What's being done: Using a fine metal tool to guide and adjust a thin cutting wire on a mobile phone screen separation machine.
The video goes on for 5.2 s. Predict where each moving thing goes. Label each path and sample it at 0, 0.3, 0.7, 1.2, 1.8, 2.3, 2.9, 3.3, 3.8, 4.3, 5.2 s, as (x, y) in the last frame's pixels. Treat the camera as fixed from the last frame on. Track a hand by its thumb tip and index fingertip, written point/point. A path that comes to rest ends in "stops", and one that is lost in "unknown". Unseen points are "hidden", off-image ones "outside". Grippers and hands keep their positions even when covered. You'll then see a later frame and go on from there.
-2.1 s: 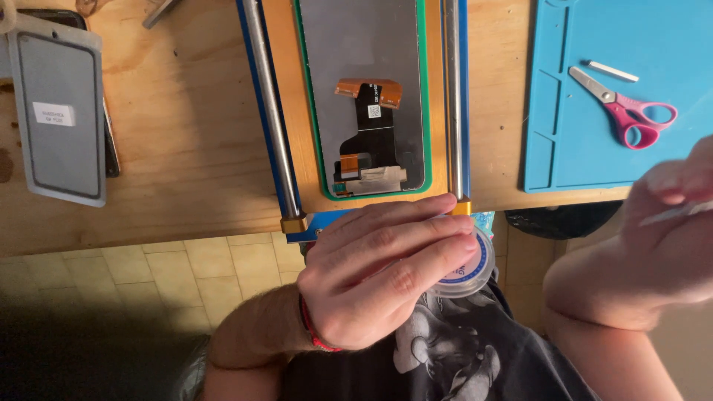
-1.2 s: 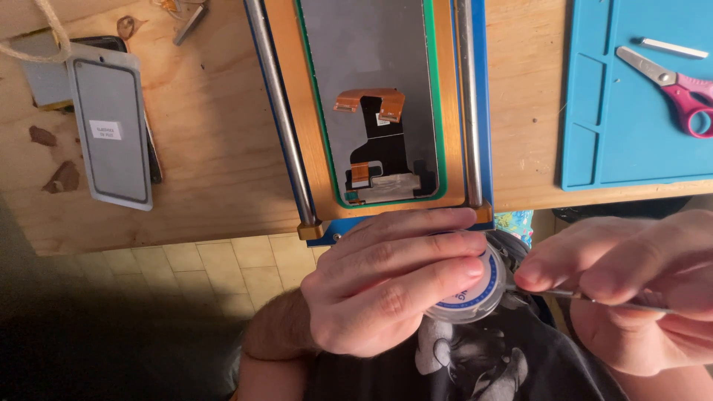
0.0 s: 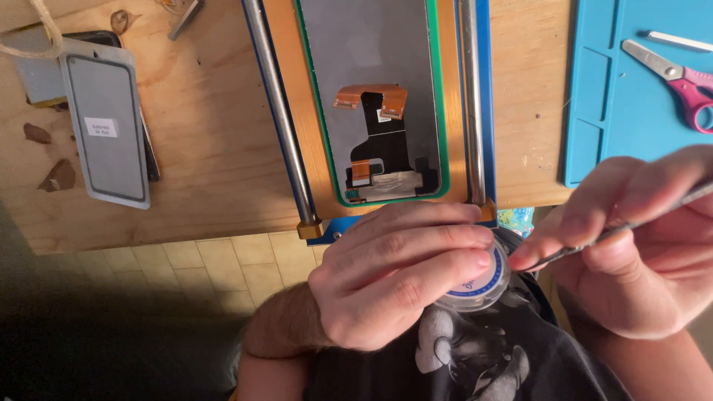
clear wire spool with blue and white label: (468, 271) (462, 260) (459, 257) (472, 270) (480, 279) (476, 261) (481, 259) (479, 261) (477, 263) (474, 264) (454, 251)
thin metal scalpel tool: (624, 227) (612, 180) (582, 156) (625, 203) (631, 293) (626, 236) (636, 241) (626, 280) (631, 249) (628, 242) (632, 238)
left hand: (479, 273)/(486, 252) (479, 262)/(484, 245) (478, 260)/(473, 253) (475, 272)/(491, 256) (484, 289)/(496, 266) (488, 274)/(497, 258) (489, 268)/(500, 249) (483, 271)/(499, 252) (490, 271)/(499, 250) (487, 273)/(494, 256) (458, 249)/(472, 239)
right hand: (603, 237)/(630, 210) (582, 208)/(594, 182) (554, 200)/(557, 174) (610, 221)/(628, 198) (624, 286)/(652, 292) (598, 244)/(631, 222) (621, 248)/(646, 222) (621, 278)/(648, 275) (618, 252)/(647, 237) (610, 252)/(633, 231) (628, 245)/(643, 215)

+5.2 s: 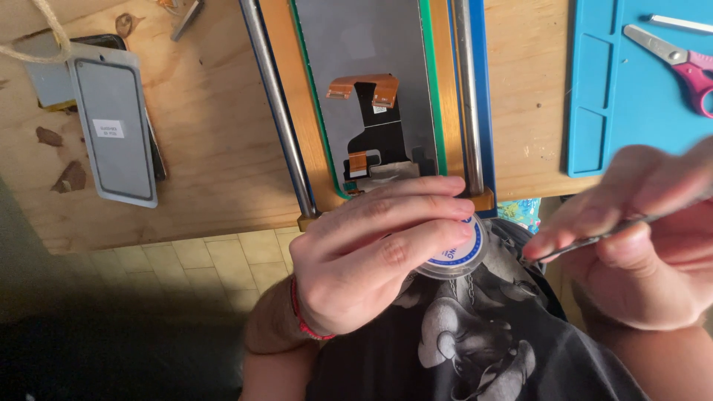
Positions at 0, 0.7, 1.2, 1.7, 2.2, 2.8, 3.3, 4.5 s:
clear wire spool with blue and white label: (447, 238) (450, 258) (452, 260) (459, 259) (458, 254) (459, 260) (454, 255) (467, 275)
thin metal scalpel tool: (629, 224) (614, 275) (608, 284) (616, 243) (599, 182) (613, 233) (603, 179) (620, 331)
left hand: (451, 236)/(465, 227) (447, 262)/(467, 248) (447, 257)/(467, 250) (460, 265)/(476, 250) (460, 264)/(475, 246) (466, 268)/(473, 248) (459, 266)/(473, 244) (464, 268)/(489, 260)
right hand: (625, 231)/(640, 201) (603, 270)/(620, 269) (594, 267)/(630, 277) (605, 249)/(623, 233) (565, 224)/(575, 200) (605, 243)/(618, 218) (564, 209)/(579, 191) (497, 283)/(511, 286)

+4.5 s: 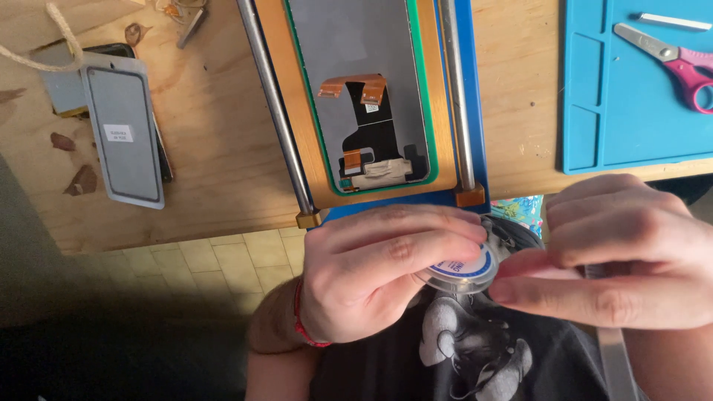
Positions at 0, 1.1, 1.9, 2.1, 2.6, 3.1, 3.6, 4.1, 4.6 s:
clear wire spool with blue and white label: (453, 262) (441, 265) (423, 270) (424, 269) (430, 270) (433, 269) (426, 273) (429, 280) (431, 279)
thin metal scalpel tool: (605, 317) hidden (540, 355) (539, 355) (541, 353) (547, 348) (577, 266) (585, 297) (584, 319)
left hand: (449, 254)/(475, 248) (450, 268)/(459, 254) (413, 258)/(426, 261) (415, 258)/(428, 260) (424, 262)/(437, 264) (424, 258)/(437, 260) (412, 250)/(433, 265) (425, 250)/(436, 281) (425, 256)/(439, 278)
right hand: (488, 275)/(500, 275) outside/(674, 247) (526, 378)/(527, 346) (524, 367)/(522, 345) (518, 369)/(513, 337) (531, 374)/(525, 339) (575, 274)/(536, 268) (603, 301)/(560, 288) (605, 330)/(564, 308)

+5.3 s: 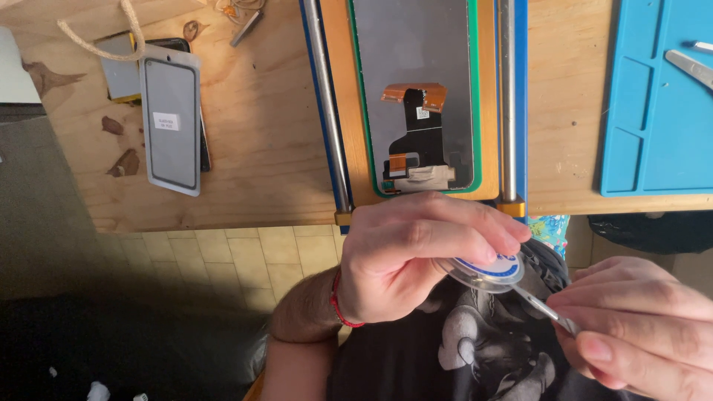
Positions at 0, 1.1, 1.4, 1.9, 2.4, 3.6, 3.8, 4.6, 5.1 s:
clear wire spool with blue and white label: (481, 263) (481, 274) (482, 275) (483, 275) (485, 279) (486, 270) (485, 272) (486, 262) (486, 259)
thin metal scalpel tool: (602, 351) (611, 348) (611, 355) (612, 362) (626, 328) (630, 308) (627, 286) (595, 223) (590, 222)
left hand: (459, 241)/(487, 257) (470, 244)/(488, 272) (471, 245)/(490, 270) (474, 247)/(493, 269) (476, 271)/(492, 278) (474, 270)/(494, 266) (481, 272)/(494, 267) (502, 260)/(499, 255) (507, 248)/(500, 253)
right hand: (598, 382)/(590, 342) (639, 386)/(595, 344) (622, 387)/(596, 352) (603, 384)/(605, 357) (647, 349)/(608, 329) (667, 323)/(613, 306) (655, 287)/(603, 288) (596, 232)/(575, 236) (595, 225)/(566, 227)

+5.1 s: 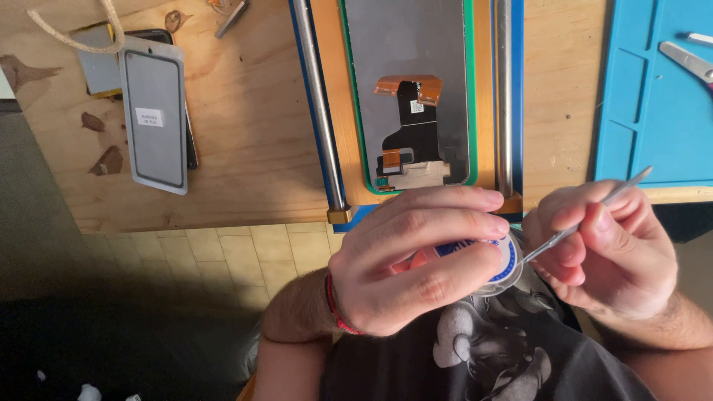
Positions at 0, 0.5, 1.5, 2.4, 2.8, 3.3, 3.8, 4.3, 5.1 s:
thin metal scalpel tool: (587, 218) (591, 232) (627, 260) (627, 277) (623, 286) (631, 276) (630, 271) stops
left hand: (505, 247)/(498, 252) (480, 250)/(492, 239) (491, 259)/(502, 253) (494, 266)/(505, 261) (489, 260)/(501, 259) (495, 264)/(504, 263) stops
right hand: (592, 221)/(563, 223) (603, 231)/(585, 235) (636, 262)/(599, 258) (647, 284)/(602, 279) (659, 295)/(612, 288) (670, 285)/(614, 279) (671, 275)/(614, 273) (655, 271)/(606, 272) (670, 271)/(615, 271)

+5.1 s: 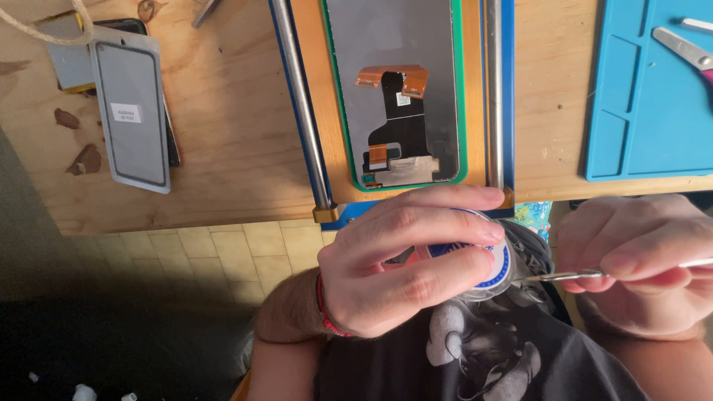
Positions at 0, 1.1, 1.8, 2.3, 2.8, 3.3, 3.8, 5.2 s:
clear wire spool with blue and white label: (476, 262) (474, 260) (472, 260) (480, 260) (474, 256) (477, 258) (474, 253) (454, 243)
thin metal scalpel tool: (624, 270) (626, 250) (619, 248) (579, 219) (616, 223) (630, 237) (633, 267) (625, 300)
left hand: (489, 263)/(496, 261) (484, 261)/(493, 256) (481, 263)/(494, 258) (492, 264)/(495, 254) (482, 260)/(484, 245) (488, 264)/(490, 249) (480, 255)/(482, 243) (454, 245)/(461, 234)
right hand: (666, 271)/(609, 270) (642, 252)/(601, 252) (625, 252)/(585, 251) (583, 224)/(581, 229) (633, 218)/(605, 220) (625, 243)/(585, 244) (651, 273)/(600, 257) (659, 328)/(604, 304)

